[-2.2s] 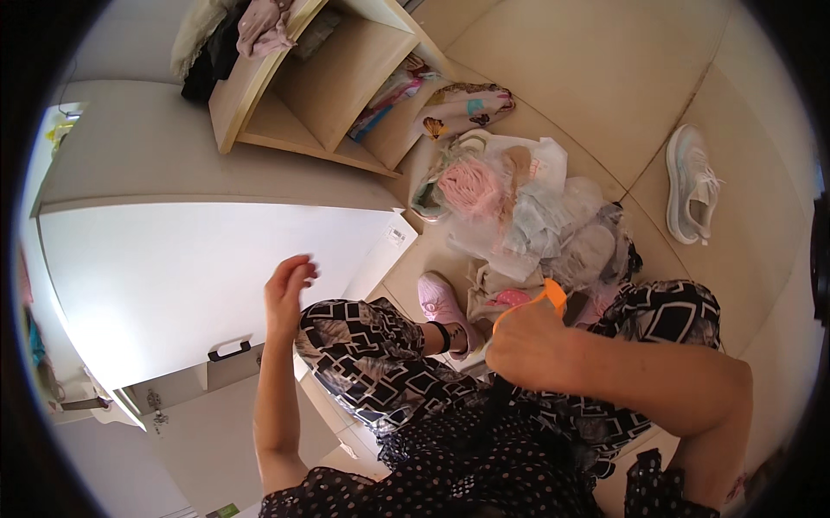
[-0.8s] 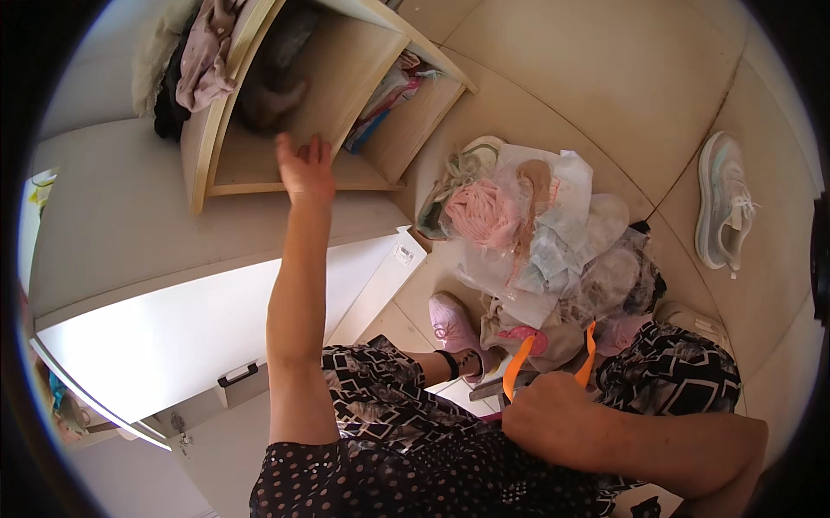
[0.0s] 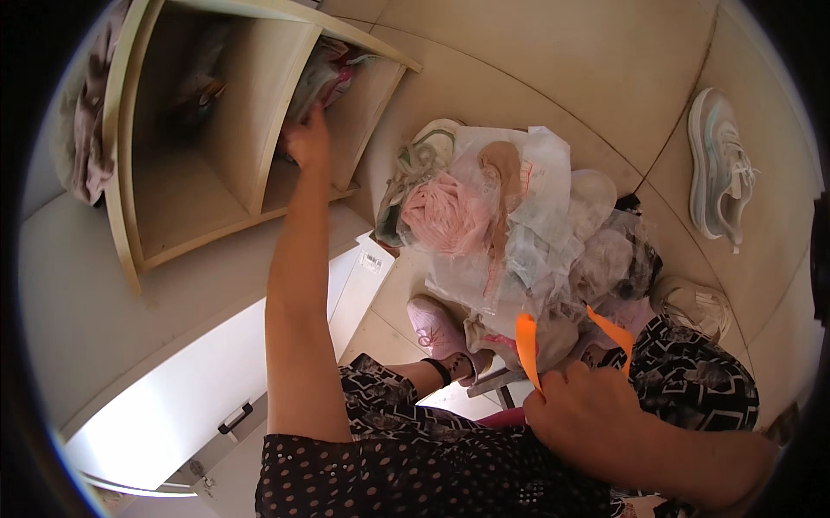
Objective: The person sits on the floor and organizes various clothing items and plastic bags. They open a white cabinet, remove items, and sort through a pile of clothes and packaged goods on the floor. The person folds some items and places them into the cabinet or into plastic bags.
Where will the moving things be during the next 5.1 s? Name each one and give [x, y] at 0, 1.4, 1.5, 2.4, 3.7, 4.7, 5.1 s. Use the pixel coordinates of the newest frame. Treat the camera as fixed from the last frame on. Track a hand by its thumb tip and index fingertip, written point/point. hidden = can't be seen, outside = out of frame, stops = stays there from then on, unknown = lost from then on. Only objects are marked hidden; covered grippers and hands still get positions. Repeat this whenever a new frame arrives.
orange strap: [528, 339] [660, 219] stops
navy blue garment: hidden [365, 108] [393, 105] [555, 104] stops
green-and-white package in clear plastic bag: [311, 88] [364, 165] [379, 175] [411, 110] [519, 310] [533, 273] [532, 253]
clear pack of pale blue face masks: [207, 52] [207, 52] [207, 52] [207, 52] [207, 52] [205, 66] [222, 91]
left hand: [312, 107]/[274, 110] [407, 136]/[386, 124] [440, 141]/[419, 125] [391, 159]/[387, 148] [348, 147]/[341, 133] [219, 77]/[193, 77] [238, 116]/[219, 115]
right hand: [557, 419]/[562, 415] [549, 392]/[552, 383] [548, 395]/[551, 387] [561, 414]/[552, 394] [550, 358]/[561, 318] [556, 319]/[567, 275] [559, 274]/[580, 191]

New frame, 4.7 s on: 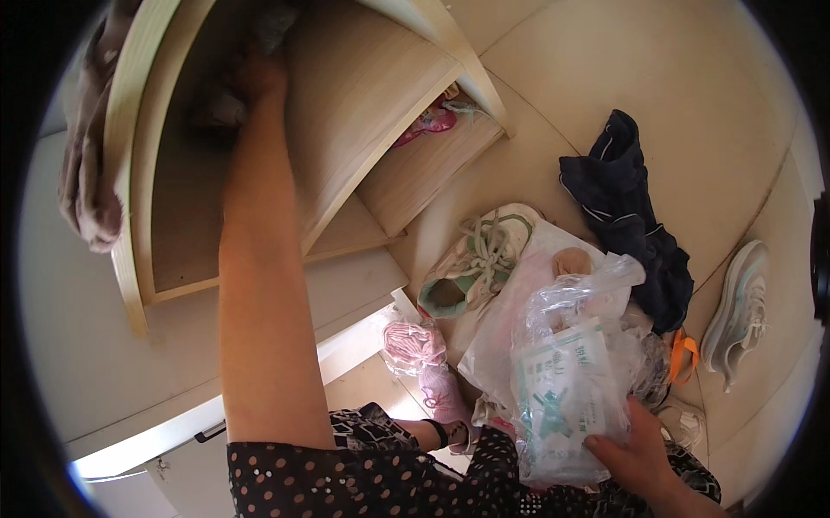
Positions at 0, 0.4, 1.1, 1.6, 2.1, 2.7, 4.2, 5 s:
green-and-white package in clear plastic bag: [568, 382] [574, 373] [590, 344] stops
clear pack of pale blue face masks: [270, 31] [302, 81] [564, 450] [578, 389] [551, 430] [590, 452] outside hidden
small folded black cloth: hidden hidden [273, 23] [273, 23] [305, 57] [263, 424] [242, 380] [291, 453]
white cabinet door with black handle: [182, 434] [182, 434] [182, 434] [182, 434] [182, 434] [182, 434] [182, 434] [185, 482]
left hand: [280, 50]/[250, 38] [305, 122]/[279, 109] [308, 65]/[286, 41] [281, 36]/[257, 35] [282, 71]/[284, 78] [266, 455]/[271, 403] [247, 388]/[250, 376] [293, 458]/[286, 448]
right hand: [592, 444]/[606, 404] [607, 410]/[649, 350] [583, 472]/[611, 383] [587, 422]/[611, 361] [560, 460]/[596, 378] [604, 444]/[645, 371] outside unknown

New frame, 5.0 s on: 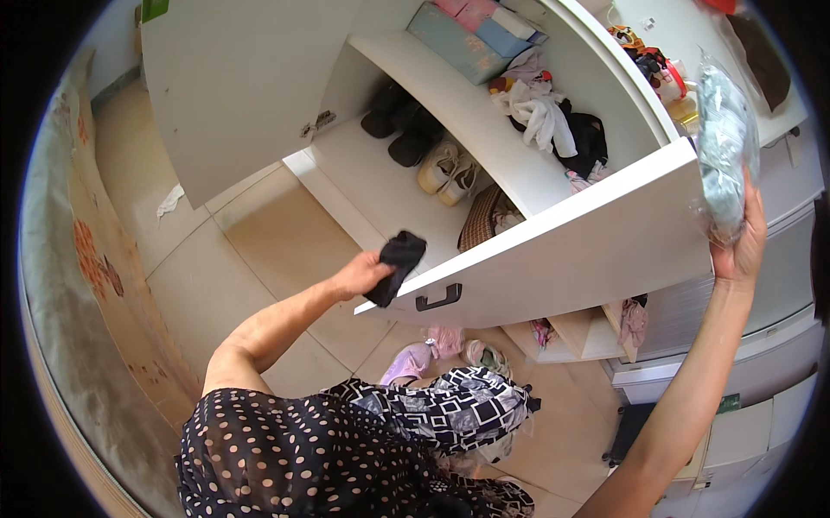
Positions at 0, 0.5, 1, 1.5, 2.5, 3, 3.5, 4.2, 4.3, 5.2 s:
patterned fabric bag with green lining: [592, 290] [592, 290] [592, 290] [592, 290] [592, 290] [592, 290] [592, 290] [592, 290] [592, 290] [552, 406]
clear pack of pale blue face masks: [724, 149] [756, 197] [699, 285] [643, 341] [554, 370] [542, 397] [554, 440] [530, 429] [526, 431] [520, 445]
small folded black cloth: [396, 267] [406, 241] [375, 260] [461, 288] [531, 324] [381, 189] [527, 79] hidden hidden hidden
white cabinet door with black handle: [558, 253] [559, 289] [563, 255] [571, 228] stops
left hand: [388, 267]/[403, 261] [407, 247]/[419, 221] [379, 259]/[382, 264] [452, 289]/[462, 278] [517, 329]/[523, 306] [372, 200]/[373, 194] [526, 92]/[517, 66] [517, 353]/[524, 348] [529, 357]/[539, 349] [558, 373]/[564, 369]
right hand: [749, 178]/[735, 155] [770, 237]/[761, 207] [732, 157]/[722, 148] [649, 352]/[650, 338] [552, 388]/[541, 364] [551, 412]/[548, 390] [556, 453]/[558, 439] [526, 444]/[534, 436] [522, 446]/[531, 437] [511, 459]/[519, 451]

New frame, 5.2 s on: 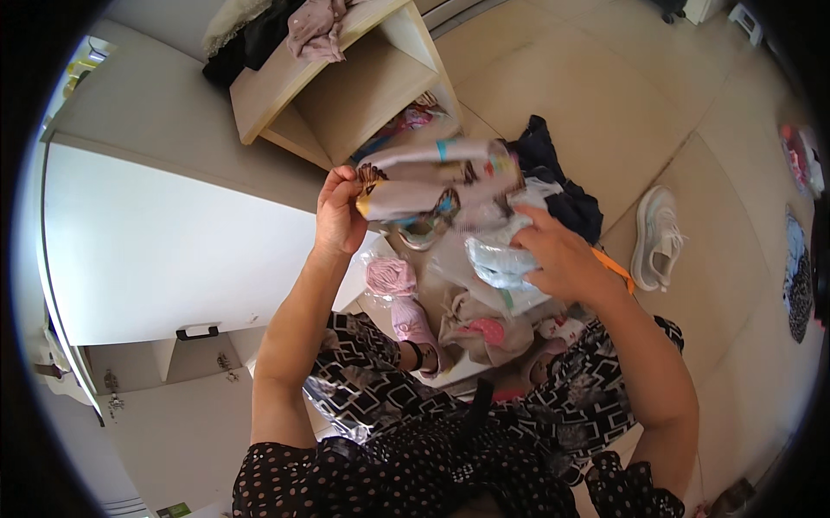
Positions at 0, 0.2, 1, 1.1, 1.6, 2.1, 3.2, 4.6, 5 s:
patterned fabric bag with green lining: [434, 181] [446, 187] [406, 226] [390, 214] [398, 234] [428, 221] [435, 250] [450, 300] [431, 258]
clear pack of pale blue face masks: [503, 253] [504, 243] [510, 281] [523, 301] [507, 323] stops
left hand: [361, 182]/[352, 175] [362, 205]/[361, 197] [357, 197]/[371, 192] [343, 190]/[360, 188] [357, 188]/[378, 191] [425, 211]/[411, 193] [412, 216]/[396, 182] [440, 276]/[439, 259] [393, 238]/[391, 224]
right hand: [536, 267]/[523, 249] [542, 256]/[524, 241] [536, 284]/[522, 259] [539, 303]/[527, 279] [464, 253]/[459, 216] [457, 226]/[465, 229] [460, 222]/[465, 202] [460, 272]/[461, 255] [488, 232]/[489, 211]

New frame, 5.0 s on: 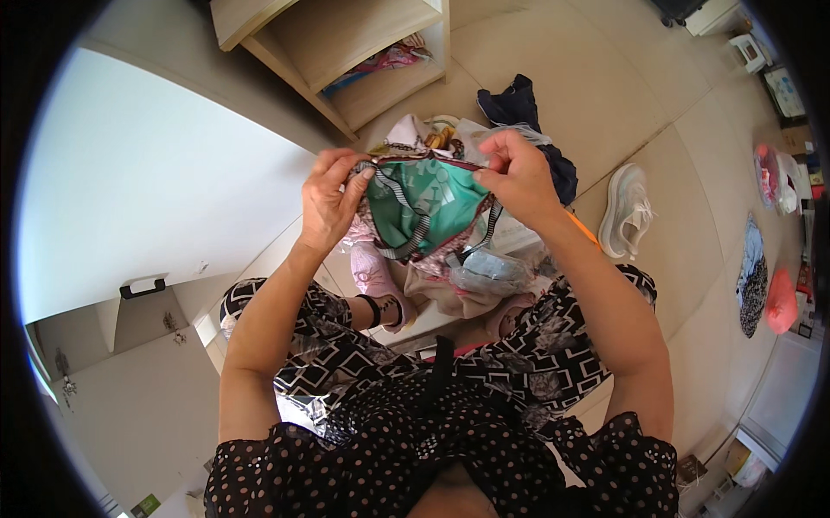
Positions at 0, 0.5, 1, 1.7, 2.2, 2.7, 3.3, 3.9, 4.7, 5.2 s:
patterned fabric bag with green lining: [423, 201] [413, 184] [438, 191] [352, 172] [385, 230] [426, 260] [437, 259] [444, 259] [429, 264] [423, 267]
green-and-white package in clear plastic bag: [512, 227] [512, 227] [512, 227] [512, 227] [512, 227] [512, 227] [512, 227] [512, 227] [509, 194] [579, 146]
clear pack of pale blue face masks: [493, 272] [493, 272] [493, 272] [481, 272] [484, 286] [453, 280] [451, 271] [438, 277] stops
left hand: [372, 176]/[371, 161] [415, 224]/[434, 197] [404, 188]/[402, 158] [318, 170]/[319, 177] [349, 189]/[332, 190] [406, 249]/[403, 227] [430, 292]/[423, 269] [434, 278]/[410, 250] [421, 284]/[401, 258] [409, 280]/[397, 258]
right hand: [478, 180]/[482, 159] [453, 182]/[453, 161] [486, 164]/[479, 151] [494, 273]/[500, 255] [534, 246]/[514, 226] [475, 259]/[488, 247] [469, 247]/[483, 240] [471, 257]/[486, 243] [529, 205]/[554, 188] [600, 157]/[594, 160]

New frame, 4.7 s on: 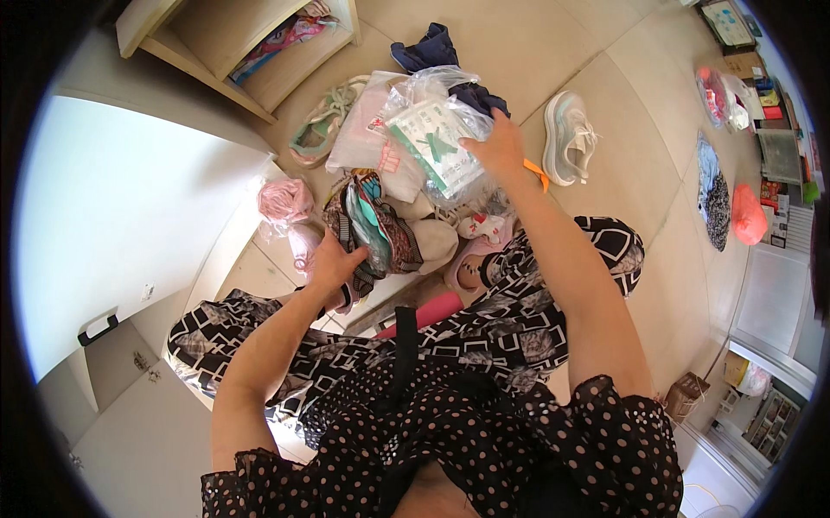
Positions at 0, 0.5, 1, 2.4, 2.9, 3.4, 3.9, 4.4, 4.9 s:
green-and-white package in clear plastic bag: [438, 136] [506, 78] [532, 100] stops
crumpled clear bag of pale blue face masks: hidden [468, 159] [470, 154] [401, 238] [389, 242] [395, 237] [376, 241] [351, 224] [351, 224]
left hand: [365, 249]/[340, 227] [351, 248]/[335, 228] [352, 249]/[337, 230] [359, 228]/[357, 215] [351, 219]/[358, 211] [383, 250]/[375, 240] [355, 239]/[343, 226] [366, 243]/[335, 224] [363, 238]/[328, 212]
right hand: [462, 144]/[486, 123] [530, 83]/[524, 89] [471, 175]/[486, 168] [401, 239]/[418, 192] [393, 227]/[393, 209] [382, 201]/[390, 190] [376, 216]/[390, 189] [389, 199]/[393, 186] [387, 231]/[397, 232]

